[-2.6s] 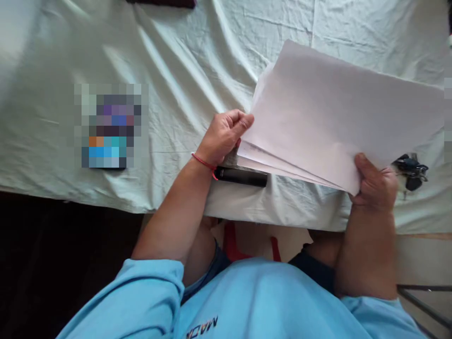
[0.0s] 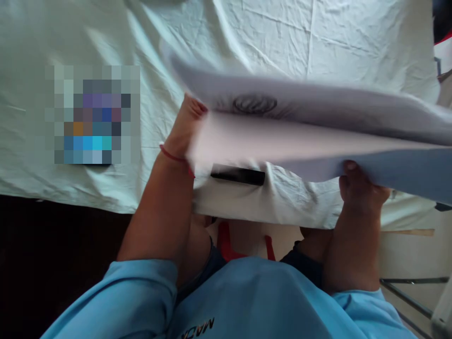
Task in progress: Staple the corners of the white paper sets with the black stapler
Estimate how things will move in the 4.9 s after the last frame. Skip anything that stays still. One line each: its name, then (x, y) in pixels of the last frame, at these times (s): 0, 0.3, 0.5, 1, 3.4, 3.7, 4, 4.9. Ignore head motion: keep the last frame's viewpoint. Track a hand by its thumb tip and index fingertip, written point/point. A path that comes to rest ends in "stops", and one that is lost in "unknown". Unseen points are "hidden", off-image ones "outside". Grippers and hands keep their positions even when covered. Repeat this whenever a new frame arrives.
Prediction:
stack of white paper sheets: (314, 132) (315, 123) (333, 144) (315, 109) (318, 117) (324, 104) (325, 126) (338, 148)
left hand: (236, 82)/(249, 108) (256, 131)/(247, 119) (261, 141)/(248, 141) (255, 100)/(251, 115) (265, 118)/(261, 115) (268, 112)/(259, 125) (260, 135)/(254, 132) (267, 163)/(267, 153)
right hand: (338, 163)/(357, 156) (324, 167)/(343, 160) (324, 164)/(341, 161) (329, 160)/(344, 154) (332, 165)/(356, 155) (337, 160)/(354, 153) (336, 163)/(351, 160) (346, 176)/(360, 169)

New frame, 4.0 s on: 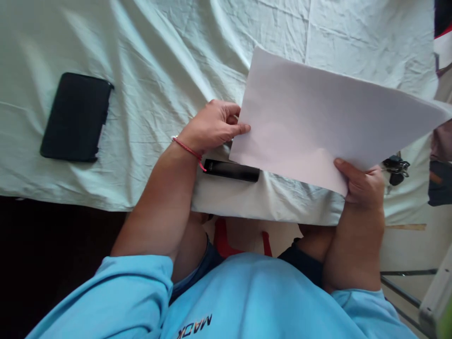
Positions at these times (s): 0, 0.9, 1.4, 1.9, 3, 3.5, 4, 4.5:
stack of white paper sheets: (321, 121) (335, 143) (334, 149) (333, 146) (334, 123) (311, 128) (319, 120) (322, 112)
left hand: (255, 130)/(249, 126) (261, 159)/(261, 149) (250, 172)/(252, 168) (251, 172)/(249, 170) (250, 129)/(240, 134) (247, 140)/(233, 150) unknown
right hand: (332, 159)/(347, 156) (342, 172)/(357, 165) (346, 175)/(357, 168) (344, 174)/(356, 166) (346, 162)/(360, 156) (338, 152)/(343, 153) (342, 150)/(347, 150) (346, 149)/(353, 150)

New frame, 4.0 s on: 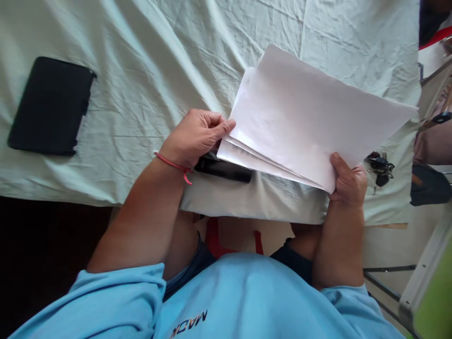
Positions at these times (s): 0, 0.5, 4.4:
stack of white paper sheets: (311, 121) (314, 113) (309, 85)

